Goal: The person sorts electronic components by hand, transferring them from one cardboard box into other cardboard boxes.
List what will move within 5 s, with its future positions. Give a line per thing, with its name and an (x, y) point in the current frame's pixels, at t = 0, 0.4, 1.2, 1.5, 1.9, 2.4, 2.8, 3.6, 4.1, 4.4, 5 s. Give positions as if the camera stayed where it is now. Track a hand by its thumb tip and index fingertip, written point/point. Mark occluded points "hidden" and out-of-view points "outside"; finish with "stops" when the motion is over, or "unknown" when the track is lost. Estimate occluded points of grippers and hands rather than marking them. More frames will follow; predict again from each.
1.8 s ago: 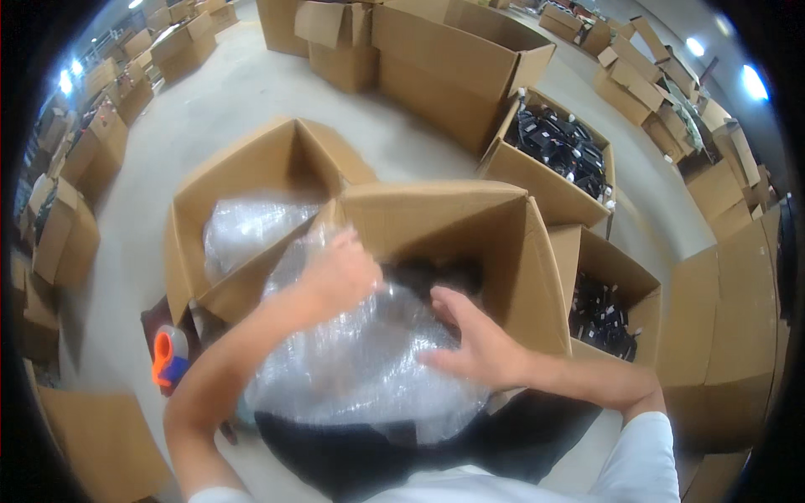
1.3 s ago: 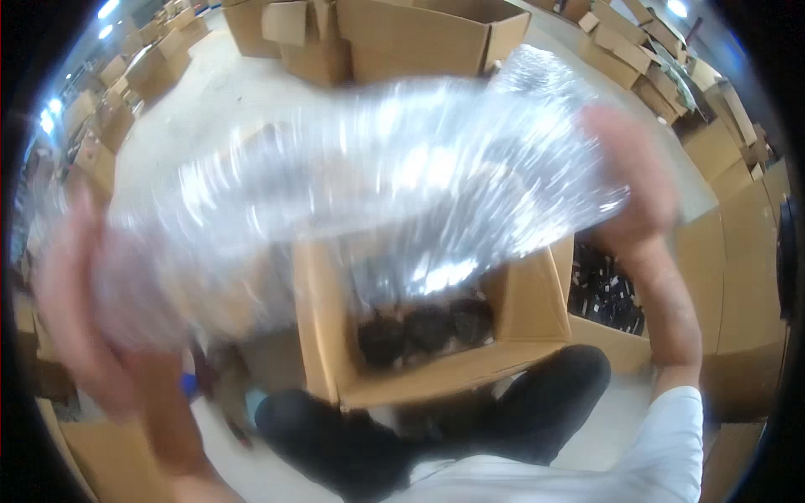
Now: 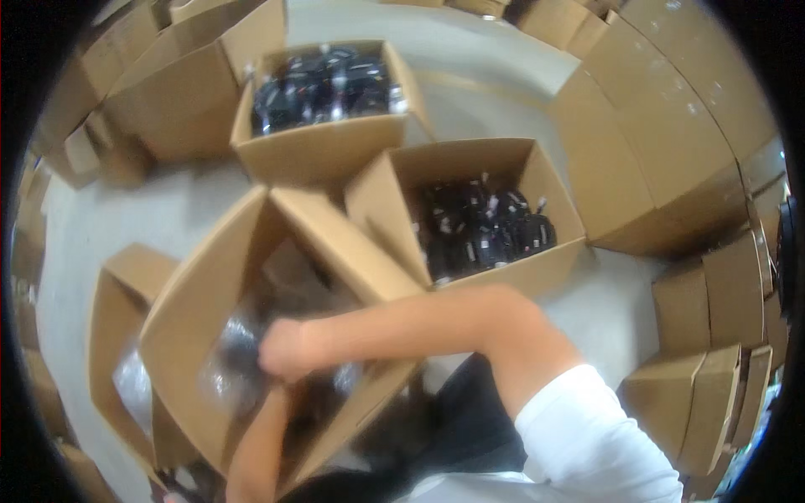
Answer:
black film-wrapped electronic module: hidden hidden hidden (543, 226) (560, 170) (349, 265) (292, 338) (252, 330) (251, 332) stops
black film-wrapped electronic module: hidden hidden hidden hidden hidden (336, 311) (281, 372) (133, 407) (147, 409) (160, 389) (282, 299)
left hand: (317, 367)/(306, 344) (370, 434)/(360, 403) (367, 431)/(358, 404) (371, 430)/(357, 401) (379, 410)/(361, 375) (286, 295)/(305, 263) (231, 331)/(239, 307) (104, 438)/(106, 420) (115, 425)/(112, 410) (136, 393)/(129, 383) (188, 369)/(158, 349)
right hand: (299, 372)/(292, 358) (507, 188)/(517, 184) (519, 241)/(526, 224) (525, 237)/(534, 218) (568, 169)/(571, 160) (388, 285)/(369, 229) (302, 386)/(194, 312) (243, 328)/(261, 326) (261, 325)/(283, 320) (192, 293)/(208, 316) (282, 291)/(294, 278)

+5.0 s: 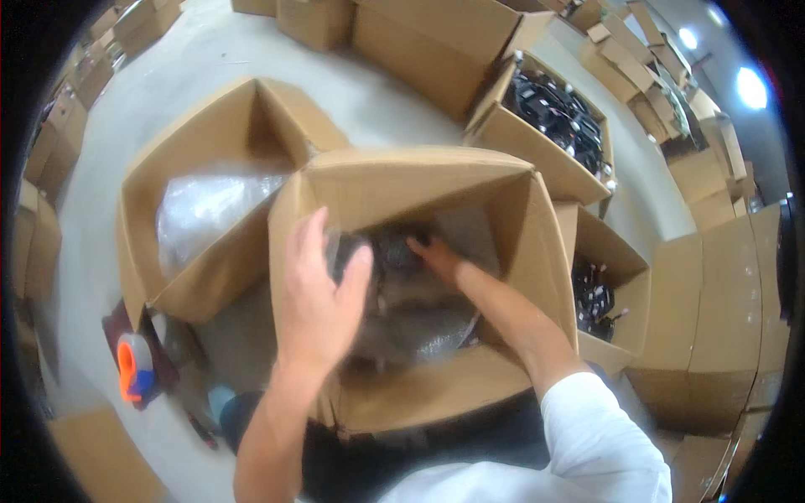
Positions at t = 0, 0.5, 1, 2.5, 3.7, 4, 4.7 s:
black film-wrapped electronic module: hidden hidden hidden hidden (604, 139) (528, 79) (499, 156)
black film-wrapped electronic module: hidden hidden hidden hidden (665, 292) (503, 218) (338, 115)
black film-wrapped electronic module: hidden hidden hidden hidden (509, 231) (470, 283) (407, 221)
left hand: (359, 254)/(325, 208) (421, 338)/(424, 307) (462, 404)/(468, 368) (466, 410)/(476, 373) (523, 288)/(514, 223) (399, 208)/(447, 192) (252, 202)/(317, 152)
right hand: (408, 243)/(416, 239) (530, 245)/(516, 225) (562, 264)/(568, 275) (581, 262)/(586, 261) (662, 184)/(636, 172) (568, 130)/(544, 123) (520, 176)/(512, 163)

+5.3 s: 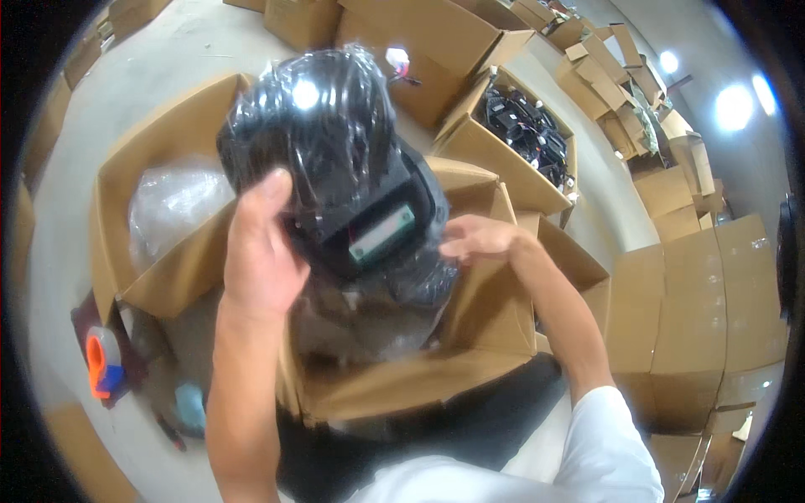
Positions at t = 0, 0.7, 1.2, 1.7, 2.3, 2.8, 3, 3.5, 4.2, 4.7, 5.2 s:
black film-wrapped electronic module: (421, 267) hidden hidden hidden hidden (416, 248) stops
black film-wrapped electronic module: (312, 132) (331, 160) (422, 236) (376, 306) (330, 333) stops
black film-wrapped electronic module: (367, 214) (368, 236) (392, 309) (324, 207) (356, 222) (402, 304) (376, 331) stops
black film-wrapped electronic module: hidden hidden hidden hidden hidden hidden hidden hidden (591, 283) (435, 217) (426, 316)
left hand: (271, 169)/(312, 142) (336, 171)/(355, 154) (400, 233)/(408, 242) (296, 161)/(287, 160) (329, 176)/(322, 173) (323, 172)/(299, 173) (353, 188)/(322, 180) (430, 380)/(437, 341) (464, 371)/(446, 335) (410, 230)/(404, 208) (365, 221)/(337, 203)
right hand: (438, 248)/(427, 239) (418, 237)/(421, 229) (419, 241)/(380, 176) (362, 290)/(364, 287) (345, 321)/(346, 286) (404, 307)/(404, 284) (379, 324)/(394, 324) (580, 245)/(569, 259) (591, 289)/(593, 278) (485, 191)/(467, 155) (413, 298)/(418, 288)

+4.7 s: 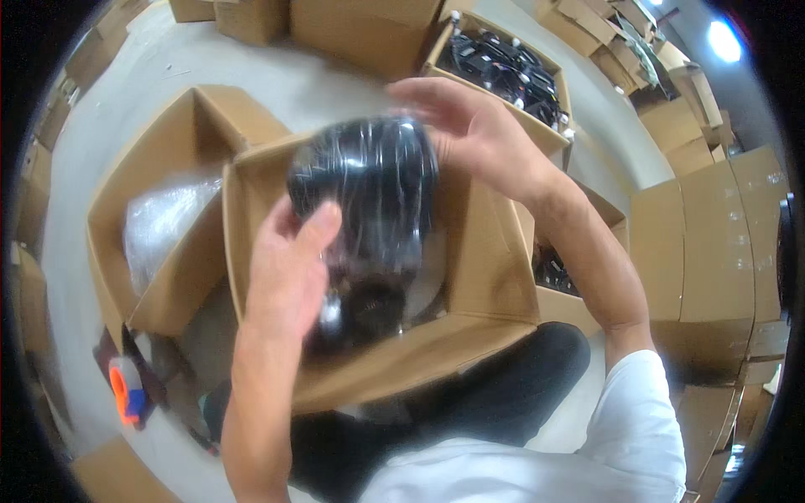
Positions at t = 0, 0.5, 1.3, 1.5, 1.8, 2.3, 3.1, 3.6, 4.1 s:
black film-wrapped electronic module: (365, 189) (422, 287) (423, 299) stops
black film-wrapped electronic module: hidden hidden hidden hidden hidden (545, 276) (297, 259) stops
left hand: (333, 211)/(337, 186) (300, 210)/(277, 196) (410, 362)/(408, 316) (433, 396)/(432, 353) (433, 397)/(437, 352) (444, 383)/(450, 351) (448, 370)/(451, 345) (446, 370)/(446, 350) (443, 372)/(441, 353)
right hand: (413, 144)/(394, 107) (405, 271)/(412, 258) (560, 143)/(552, 136) (549, 228)/(554, 233) (514, 257)/(516, 260) (533, 256)/(538, 256) (343, 272)/(346, 268) (322, 279)/(338, 264) (328, 295)/(340, 283)

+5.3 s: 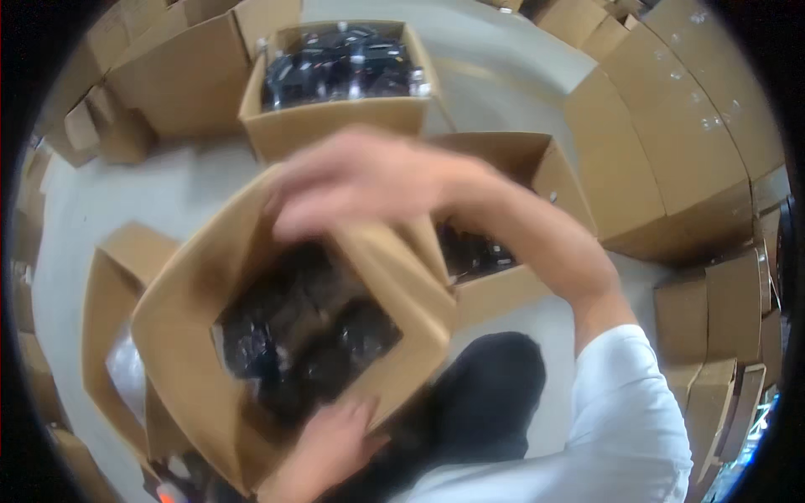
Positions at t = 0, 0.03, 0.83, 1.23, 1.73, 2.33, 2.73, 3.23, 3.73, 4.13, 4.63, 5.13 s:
black film-wrapped electronic module: hidden hidden (500, 155) (213, 362) (283, 309) (297, 304) (283, 308) stops
black film-wrapped electronic module: hidden hidden hidden hidden hidden hidden hidden hidden (509, 186) (297, 275) (309, 291) (223, 375)
left hand: (390, 441)/(376, 402) (391, 440)/(378, 401) (331, 373)/(341, 352) (209, 344)/(205, 313) (160, 354)/(138, 336) (184, 348)/(161, 327) (217, 341)/(189, 318) (319, 389)/(313, 357) (324, 370)/(314, 340) (384, 406)/(372, 380) (352, 396)/(323, 372) (219, 364)/(197, 330)
right hand: (299, 233)/(294, 216) (351, 172)/(341, 162) (498, 166)/(513, 151) (287, 379)/(228, 318) (299, 311)/(299, 286) (305, 311)/(325, 297) (302, 314)/(317, 300) (471, 192)/(488, 205) (509, 190)/(515, 181) (333, 271)/(303, 251) (316, 282)/(308, 259) (244, 388)/(209, 337)

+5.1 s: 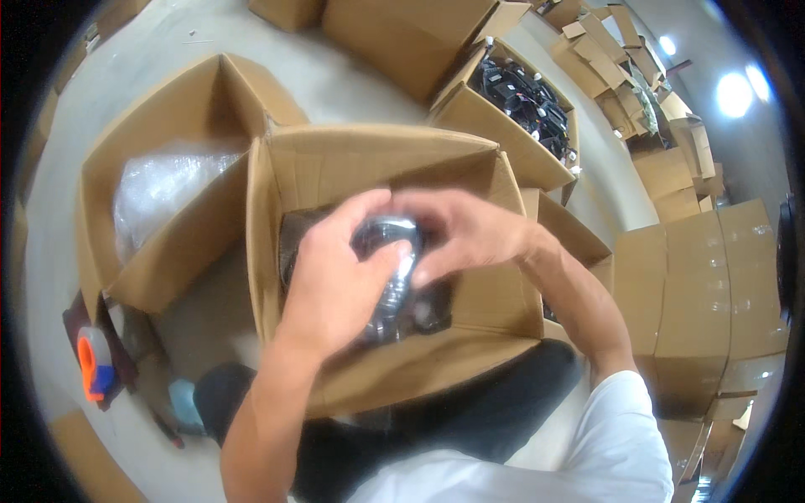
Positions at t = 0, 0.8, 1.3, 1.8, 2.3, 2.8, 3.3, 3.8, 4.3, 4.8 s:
black film-wrapped electronic module: (387, 258) (417, 245) (419, 229) (417, 235) (417, 235) (417, 235) (417, 235) hidden hidden hidden
clear bubble wrap sheet: (163, 192) (163, 192) (163, 192) (163, 192) (182, 189) (95, 226) (141, 140) (387, 267) (353, 267) (379, 280)
left hand: (396, 246)/(377, 201) (365, 221)/(327, 172) (98, 322)/(89, 297) (137, 212)/(134, 202) (176, 177)/(178, 172) (133, 122)/(131, 124) (82, 101)/(83, 84) (421, 309)/(449, 225) (346, 314)/(354, 268) (300, 295)/(307, 271)
right hand: (416, 282)/(377, 217) (434, 251)/(431, 227) (422, 273)/(414, 235) (388, 308)/(377, 274) (451, 368)/(448, 332) (133, 210)/(156, 96) outside (498, 225)/(491, 227) (414, 232)/(413, 228) (438, 294)/(426, 276)

